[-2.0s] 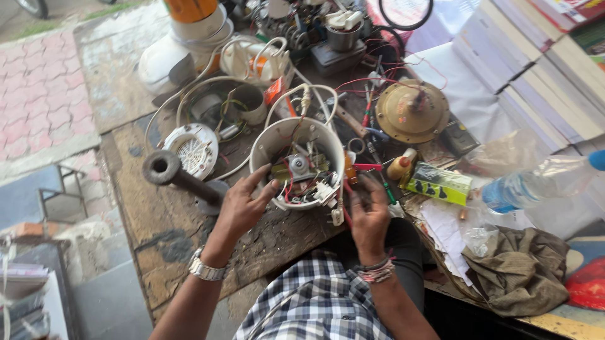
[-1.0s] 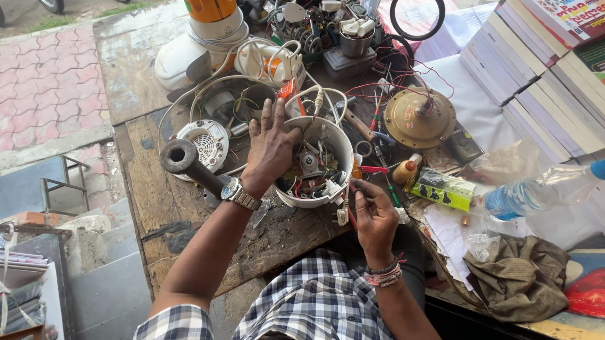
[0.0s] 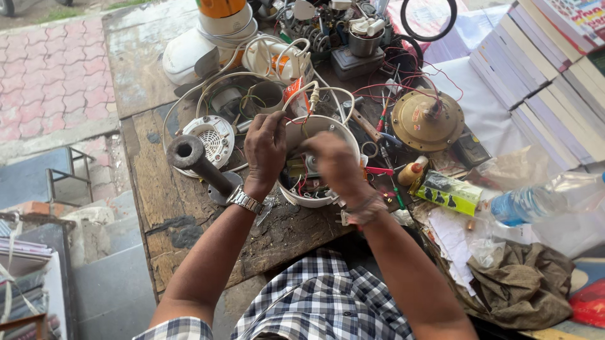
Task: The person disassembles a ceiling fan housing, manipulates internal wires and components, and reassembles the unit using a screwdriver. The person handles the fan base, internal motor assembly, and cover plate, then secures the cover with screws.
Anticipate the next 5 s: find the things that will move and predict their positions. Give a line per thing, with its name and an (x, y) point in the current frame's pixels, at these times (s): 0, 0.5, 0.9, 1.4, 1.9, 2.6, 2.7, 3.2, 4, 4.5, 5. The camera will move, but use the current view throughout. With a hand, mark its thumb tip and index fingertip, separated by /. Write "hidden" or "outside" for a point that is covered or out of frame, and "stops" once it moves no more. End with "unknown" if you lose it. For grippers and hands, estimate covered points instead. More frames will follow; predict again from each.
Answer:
white power cord: (315, 93) (312, 93) (327, 98) (307, 96) (313, 100) (316, 95) (312, 94) (315, 93) (323, 96) (315, 94) (316, 96)
left hand: (283, 120)/(282, 112) (282, 117)/(281, 112) (301, 116)/(301, 110) (306, 124)/(307, 115) (303, 130)/(308, 124) (308, 125)/(303, 119) (308, 128)/(306, 121) (312, 129)/(309, 126) (310, 129)/(310, 121) (309, 125)/(306, 118) (308, 127)/(302, 126)
right hand: (313, 152)/(306, 147) (386, 150)/(388, 146) (344, 112)/(346, 100) (325, 118)/(322, 90) (315, 130)/(315, 117) (317, 128)/(317, 118) (318, 127)/(317, 118) (317, 119)/(325, 113) (310, 128)/(323, 107) (315, 123)/(317, 106) (316, 126)/(317, 97)

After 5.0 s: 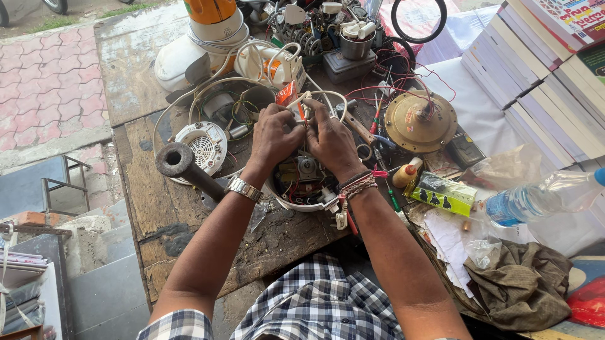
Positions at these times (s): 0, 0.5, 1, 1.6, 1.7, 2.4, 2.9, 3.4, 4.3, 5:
white power cord: (308, 98) (318, 100) (326, 100) (324, 101) (324, 101) (320, 103) (315, 104) (317, 110) (356, 127) (356, 127)
left hand: (301, 129)/(295, 129) (300, 124)/(298, 122) (294, 116)/(294, 112) (305, 129)/(302, 123) (302, 127)/(297, 120) (305, 133)/(302, 128) (308, 131)/(304, 127) (310, 132)/(299, 126) (179, 199)/(172, 202) (209, 168)/(206, 162)
right hand: (309, 129)/(309, 100) (321, 115)/(328, 106) (335, 109)/(336, 101) (330, 112)/(331, 100) (333, 111)/(333, 100) (331, 114)/(331, 105) (328, 118)/(330, 107) (317, 128)/(318, 121) (360, 186)/(349, 182) (297, 246)/(295, 235)

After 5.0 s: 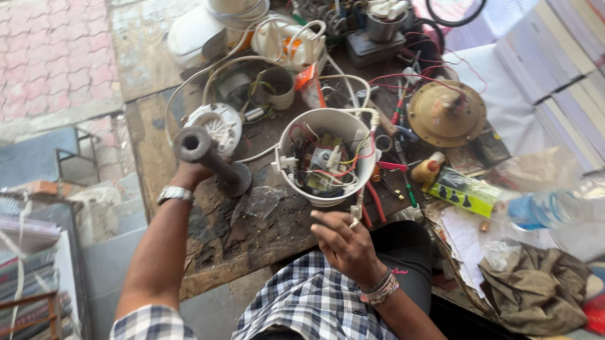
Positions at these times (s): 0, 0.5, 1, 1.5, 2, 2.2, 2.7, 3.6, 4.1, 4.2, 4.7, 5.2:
white motor housing with wiring: (327, 156) (357, 191) stops
round white vented cover plate: (215, 129) (171, 87) (344, 110) (345, 103) (353, 103) (351, 126) (353, 154) (321, 129) (325, 135) (327, 136) (331, 134) (333, 134)
white power cord: (373, 117) (373, 117) (373, 117) (373, 117) (373, 117) (373, 117) (373, 117) (374, 132) (384, 136) (382, 132) (389, 124) (385, 115)
left hand: (223, 151)/(221, 144) (161, 109)/(157, 103) (270, 124)/(294, 102) (284, 117)/(306, 92) (306, 131)/(314, 88) (332, 156)/(329, 98) (309, 191)/(339, 148) (301, 154)/(310, 125) (301, 159)/(318, 139) (301, 162)/(319, 140) (302, 159)/(318, 134) (306, 156)/(321, 134)
right hand: (315, 236)/(315, 225) (368, 212)/(372, 204) (391, 176)/(396, 166) (392, 172)/(395, 160) (387, 166)/(396, 145) (383, 162)/(382, 131) (397, 123)/(365, 118) (375, 134)/(372, 123) (371, 139)/(372, 128) (370, 137)/(370, 127) (367, 143)/(371, 112) (369, 134)/(367, 113)

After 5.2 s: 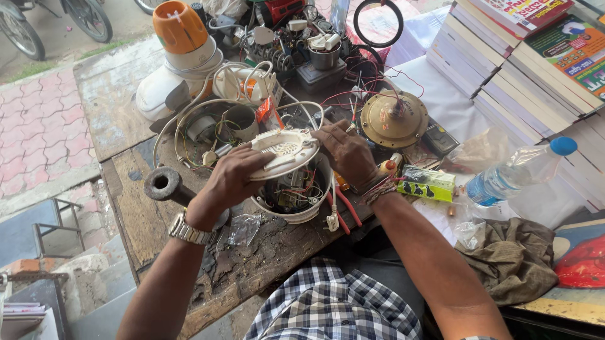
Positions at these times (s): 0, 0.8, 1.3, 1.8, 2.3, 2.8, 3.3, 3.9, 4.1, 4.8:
round white vented cover plate: (281, 152) (284, 146) (280, 152) (278, 153) (278, 154) (276, 156) (277, 154) (278, 158) (278, 152) (294, 145)
white power cord: (320, 127) (329, 139) (326, 139) (323, 138) (322, 138) (321, 138) (323, 135) (325, 141) (325, 138) (316, 109)
left hand: (266, 177)/(275, 155) (277, 168)/(282, 149) (269, 176)/(266, 159) (268, 179)/(261, 164) (268, 179)/(263, 166) (267, 183)/(266, 167) (266, 184)/(265, 166) (265, 189)/(269, 167) (268, 181)/(268, 166) (287, 172)/(283, 150)
right hand: (321, 148)/(314, 130) (319, 161)/(325, 151) (311, 157)/(319, 150) (316, 164)/(320, 159) (309, 158)/(313, 155) (305, 151)/(316, 154) (309, 153)/(315, 147) (312, 150)/(315, 148) (311, 153)/(320, 151) (320, 159)/(317, 142)

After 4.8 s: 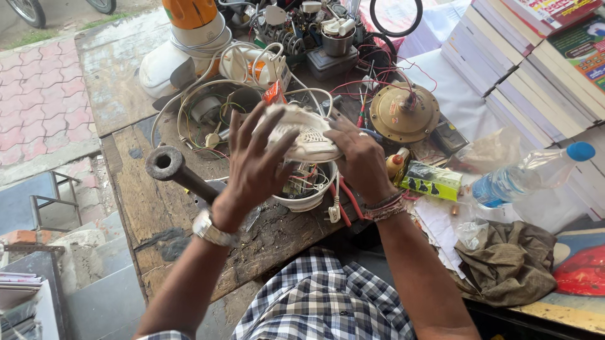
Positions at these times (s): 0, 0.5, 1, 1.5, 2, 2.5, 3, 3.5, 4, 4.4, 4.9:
round white vented cover plate: (302, 133) (306, 125) (307, 124) (308, 121) (310, 117) (311, 115) (312, 116) (304, 124) (304, 126) stops
left hand: (295, 160)/(292, 138) (312, 159)/(310, 155) (319, 166)/(318, 156) (310, 143)/(306, 129) (301, 146)/(305, 141) (296, 135)/(299, 128) (301, 132)/(304, 126) (315, 144)/(305, 132) (314, 144)/(308, 131) (313, 146)/(309, 133) (312, 146)/(308, 136)
right hand: (328, 148)/(326, 131) (342, 142)/(336, 128) (342, 141)/(337, 126) (344, 141)/(338, 126) (344, 141)/(338, 125) (344, 140)/(339, 124) (342, 139)/(340, 123) (340, 136)/(334, 123) stops

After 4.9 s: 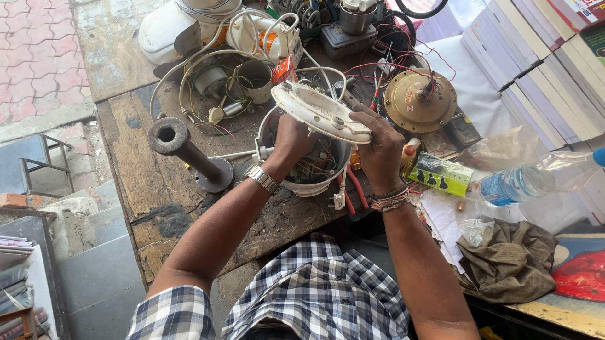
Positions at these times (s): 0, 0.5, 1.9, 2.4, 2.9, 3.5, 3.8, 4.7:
round white vented cover plate: (321, 112) (323, 112) (337, 115) (336, 119) (335, 121) (332, 119) (329, 119) (300, 136)
left hand: (321, 131)/(318, 120) (325, 129)/(323, 119) (325, 131)/(322, 128) (328, 128)/(322, 124) (328, 127)/(324, 124) (325, 131)/(327, 120) (325, 132)/(325, 120) (264, 115)/(257, 101)
right hand: (354, 127)/(352, 113) (355, 132)/(351, 115) (363, 133)/(360, 119) (359, 135)/(359, 120) (357, 136)/(358, 122) (355, 138)/(354, 120) (356, 135)/(354, 119) (339, 148)/(325, 129)

